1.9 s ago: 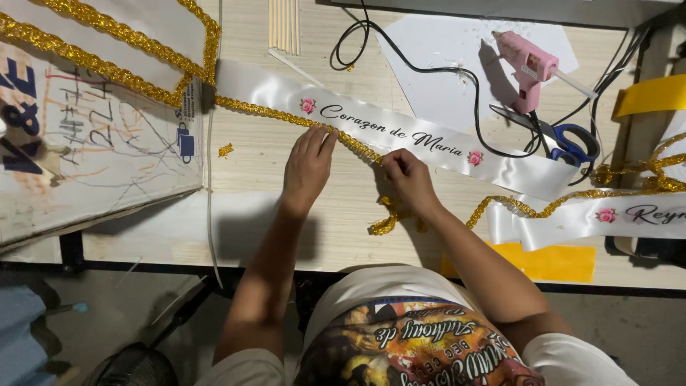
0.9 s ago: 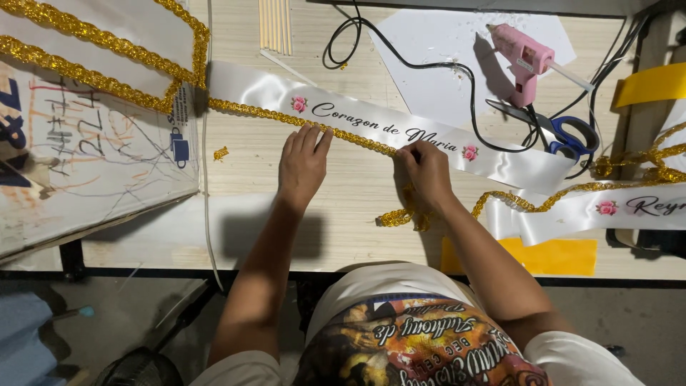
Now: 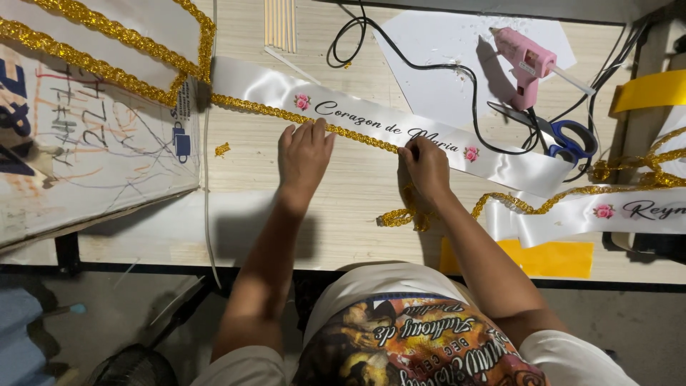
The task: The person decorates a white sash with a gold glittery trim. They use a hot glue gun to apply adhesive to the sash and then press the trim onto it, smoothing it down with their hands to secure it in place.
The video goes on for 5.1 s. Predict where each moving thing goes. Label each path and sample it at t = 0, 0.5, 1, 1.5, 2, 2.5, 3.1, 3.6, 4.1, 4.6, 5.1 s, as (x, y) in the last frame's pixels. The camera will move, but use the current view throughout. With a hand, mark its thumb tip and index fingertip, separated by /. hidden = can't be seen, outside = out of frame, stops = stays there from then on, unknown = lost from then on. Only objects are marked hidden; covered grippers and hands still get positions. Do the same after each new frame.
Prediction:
gold glittery trim: (364, 138) (364, 138) (364, 137) (361, 136) (362, 137) (363, 136) (351, 133) (360, 136) stops
left hand: (333, 134)/(323, 120) (347, 132)/(324, 114) (347, 132)/(324, 114) (347, 132)/(324, 115) (346, 132)/(322, 114) (336, 127)/(318, 114) (341, 130)/(320, 115) (341, 130)/(318, 113) (338, 128)/(317, 114) (339, 130)/(316, 113) (326, 123)/(316, 115)
right hand: (400, 149)/(410, 150) (405, 150)/(404, 139) (404, 158)/(387, 144) (372, 160)/(366, 142) (384, 159)/(375, 139) (389, 165)/(385, 146) (360, 157)/(352, 134) (386, 162)/(379, 144) (400, 164)/(402, 148) (365, 158)/(356, 137) (373, 154)/(363, 136)

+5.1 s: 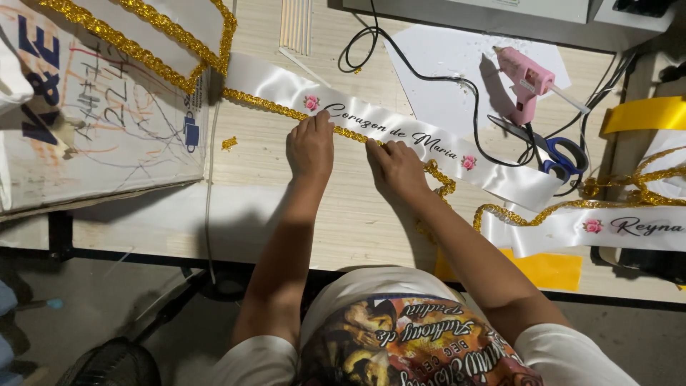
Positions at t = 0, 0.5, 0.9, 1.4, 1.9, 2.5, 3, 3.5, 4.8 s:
white "Corazon de Maria" sash: (390, 132) (393, 130) (388, 128) (388, 130) (387, 117) (357, 117) stops
gold glittery trim: (364, 139) (370, 139) (364, 140) (364, 141) (365, 125) (336, 129) (345, 134) (357, 138) (364, 139)
left hand: (333, 125)/(325, 116) (325, 122)/(321, 116) (259, 127)/(255, 125) (245, 97)/(237, 103) (267, 32)/(247, 22) (224, 67)/(197, 61) (338, 148)/(343, 135) (347, 146)/(351, 135) (349, 137)/(347, 134)
right hand: (378, 158)/(369, 140) (405, 170)/(400, 150) (415, 157)/(414, 157) (413, 172)/(424, 158) (423, 166)/(429, 152) (419, 178)/(431, 155) (399, 160)/(396, 150) (417, 158)/(415, 150) (334, 235)/(330, 223)

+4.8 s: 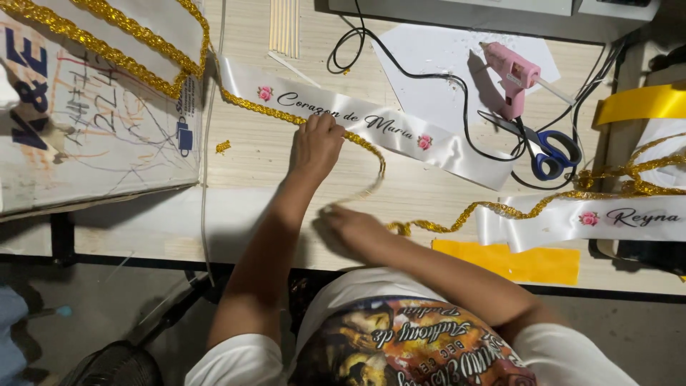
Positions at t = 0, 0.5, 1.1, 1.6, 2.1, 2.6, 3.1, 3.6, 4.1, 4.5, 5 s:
white "Corazon de Maria" sash: (345, 116) (345, 116) (351, 118) (364, 126) (371, 129) (350, 109) (351, 109) (350, 111) (351, 114) (349, 113) (351, 107)
gold glittery trim: (358, 139) (357, 140) (362, 142) (373, 150) (380, 153) (361, 135) (363, 135) (353, 137) (355, 135) (351, 131) (352, 125)
pink hot glue gun: (513, 72) (513, 72) (513, 72) (513, 72) (513, 72) (513, 72) (513, 72) (513, 72) (508, 73) (510, 67) (480, 82)
left hand: (341, 138)/(339, 135) (342, 136)/(339, 131) (335, 122)/(332, 123) (325, 121)/(323, 120) (221, 92)/(225, 102) (209, 79)/(213, 77) (275, 135)/(292, 129) (360, 145)/(366, 138) (354, 128)/(351, 121) (349, 124)/(348, 117) (347, 119)/(345, 114)
right hand: (329, 235)/(325, 224) (350, 186)/(351, 185) (424, 135)/(423, 140) (427, 142)/(424, 144) (442, 146)/(438, 149) (426, 144)/(423, 147) (418, 143)/(419, 145) (427, 145)/(423, 146) (500, 93)/(509, 89) (511, 89)/(519, 84) (472, 96)/(468, 81)

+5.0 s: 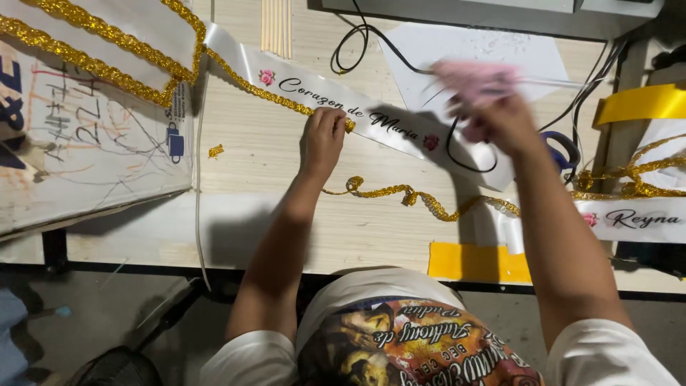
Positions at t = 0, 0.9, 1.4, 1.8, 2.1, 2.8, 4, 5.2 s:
pink hot glue gun: (477, 81) (387, 110) (378, 106) (376, 106) (376, 107) (383, 110) (419, 121) (439, 133)
left hand: (344, 119)/(342, 114) (331, 114)/(327, 112) stops
right hand: (470, 95)/(466, 79) (393, 119)/(393, 115) (383, 116)/(389, 113) (379, 116)/(388, 113) (379, 116)/(388, 115) (389, 119)/(395, 119) (420, 131)/(425, 130) (439, 146)/(447, 138)

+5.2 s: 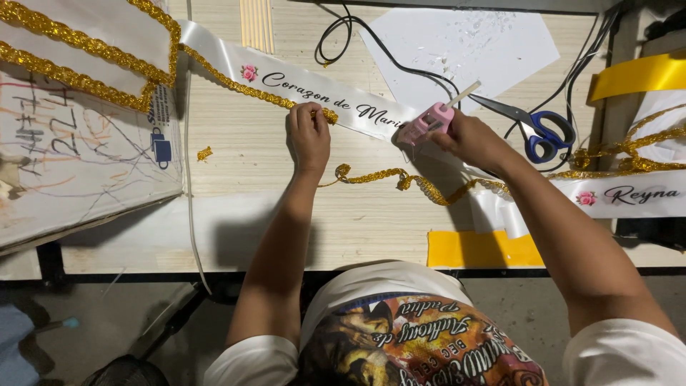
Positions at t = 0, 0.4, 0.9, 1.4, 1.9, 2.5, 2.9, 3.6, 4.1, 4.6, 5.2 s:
gold glittery trim: (331, 116) (332, 117) (338, 122) (334, 127) (321, 123) (346, 126) (350, 130) (358, 138) (363, 139) stops
pink hot glue gun: (427, 123) (464, 120) (510, 42) (517, 41) stops
left hand: (320, 110)/(318, 109) (322, 112)/(319, 108) (334, 118)/(332, 108) (335, 122)/(326, 110) (334, 119)/(319, 106) (334, 117)/(327, 108) (337, 121)/(327, 110) stops
right hand: (431, 135)/(439, 127) (454, 132)/(448, 129) (500, 65)/(508, 53) (352, 138)/(358, 121) (337, 120)/(338, 115) (357, 125)/(353, 124) (363, 110)/(353, 118) (378, 149)/(379, 150) (397, 151)/(398, 152) (407, 150)/(412, 153) (408, 146)/(416, 151)

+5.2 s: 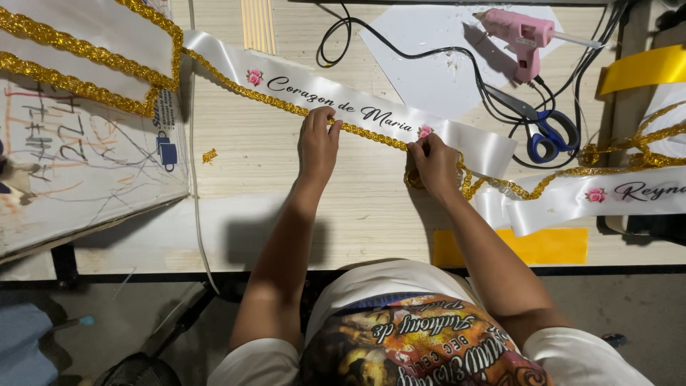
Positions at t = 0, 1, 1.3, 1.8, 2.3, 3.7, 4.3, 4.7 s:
left hand: (340, 122)/(331, 112) (336, 120)/(330, 112) (344, 123)/(332, 112) (347, 124)/(332, 111) (329, 122)/(324, 111) (365, 163)/(366, 132) stops
right hand: (411, 144)/(419, 149) (410, 150)/(413, 142) (407, 155)/(402, 146) (403, 160)/(401, 145) (407, 167)/(402, 149) (374, 164)/(373, 141) (392, 170)/(392, 152) (401, 173)/(399, 154)

